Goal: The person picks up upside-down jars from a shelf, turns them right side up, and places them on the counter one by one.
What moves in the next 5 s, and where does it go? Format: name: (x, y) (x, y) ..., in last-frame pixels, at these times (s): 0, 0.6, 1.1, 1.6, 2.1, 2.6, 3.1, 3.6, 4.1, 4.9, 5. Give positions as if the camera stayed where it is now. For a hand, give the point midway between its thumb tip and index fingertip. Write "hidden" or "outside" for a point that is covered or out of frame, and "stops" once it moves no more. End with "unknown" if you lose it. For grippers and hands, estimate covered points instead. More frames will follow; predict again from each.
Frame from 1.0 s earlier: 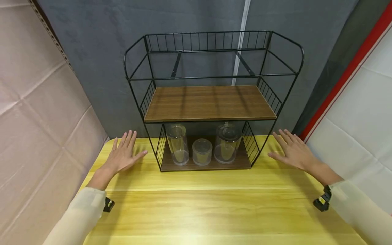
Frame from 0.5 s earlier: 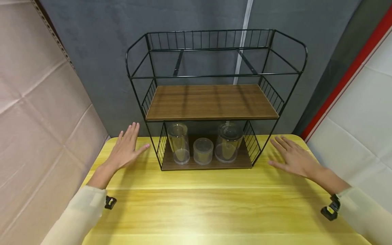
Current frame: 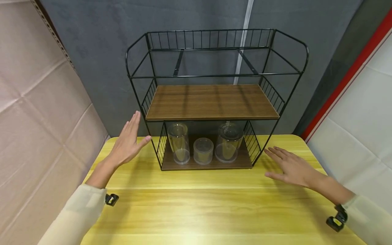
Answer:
wide clear plastic jar: (228, 143) (228, 143) (228, 143) (228, 143) (228, 143) (228, 143) (228, 144) (231, 148) (232, 155) (224, 156) (223, 156)
left hand: (143, 124) (139, 108) (148, 101) (153, 100) unknown
right hand: (267, 164) (259, 174) (248, 163) (240, 145) (233, 135) (229, 133) (229, 134) (230, 139) (233, 147) (236, 147) (238, 146)

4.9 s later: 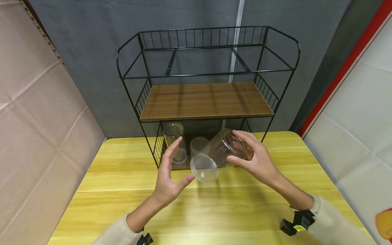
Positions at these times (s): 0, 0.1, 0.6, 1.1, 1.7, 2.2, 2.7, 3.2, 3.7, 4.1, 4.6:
wide clear plastic jar: (220, 155) (219, 155) (214, 151) (211, 152) (205, 157) (194, 160) (179, 168) (160, 173) (147, 174) (143, 175) (143, 175)
left hand: (184, 158) (188, 160) (193, 161) (191, 161) (184, 162) (176, 160) (169, 162) (156, 167) (144, 167) (141, 168) (141, 169)
right hand: (231, 145) (232, 145) (237, 141) (233, 146) (263, 125) (275, 109) (268, 101) (265, 101) stops

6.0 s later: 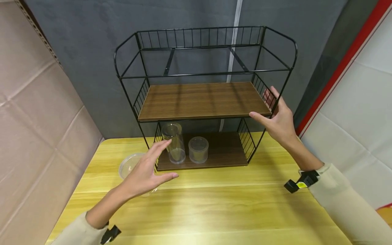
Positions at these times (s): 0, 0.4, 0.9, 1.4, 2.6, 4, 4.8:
short frosted plastic jar: (198, 150) (198, 150) (198, 150) (198, 150) (200, 150) (208, 153) (215, 152)
left hand: (174, 158) (190, 157) (197, 152) (200, 148) (201, 145) (206, 147) (206, 145)

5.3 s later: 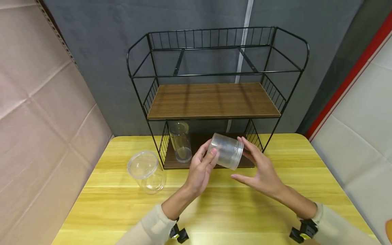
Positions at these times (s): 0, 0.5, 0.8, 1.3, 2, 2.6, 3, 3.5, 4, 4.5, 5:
short frosted plastic jar: (225, 151) (229, 151) (234, 152) (246, 164) (261, 174) (272, 175) stops
left hand: (215, 145) (214, 147) (205, 144) (186, 140) (145, 129) (140, 113) (148, 107) (151, 103) (153, 105) stops
right hand: (237, 158) (241, 154) (247, 154) (251, 162) (263, 172) (272, 173) (273, 173) (272, 171) (257, 167) (235, 153) (218, 145)

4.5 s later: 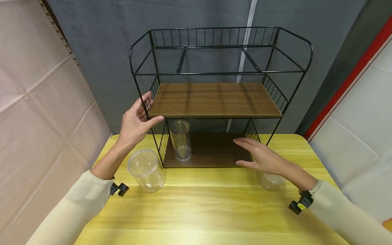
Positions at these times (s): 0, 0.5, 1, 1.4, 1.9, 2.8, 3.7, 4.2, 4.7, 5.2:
tall narrow clear plastic jar: (181, 140) (181, 140) (181, 140) (181, 140) (181, 140) (184, 142) (197, 154) (208, 157) (220, 151) (228, 148)
left hand: (156, 104) (156, 104) (156, 105) (155, 105) (156, 105) (155, 105) (143, 105) (168, 129) (199, 160) (206, 163)
right hand: (236, 153) (219, 144) (202, 136) (190, 133) (181, 130) (182, 130) (197, 143) (214, 145) (237, 138) (251, 136)

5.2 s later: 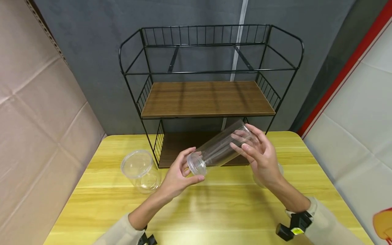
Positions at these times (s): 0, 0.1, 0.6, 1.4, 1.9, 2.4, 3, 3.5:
tall narrow clear plastic jar: (222, 148) (222, 148) (219, 151) (211, 160) (200, 167) (197, 170) (197, 173) (199, 173)
left hand: (200, 163) (201, 164) (195, 162) (191, 160) (191, 159) (196, 162) (201, 165) (205, 166)
right hand: (245, 134) (245, 135) (249, 142) (277, 114) (269, 101) stops

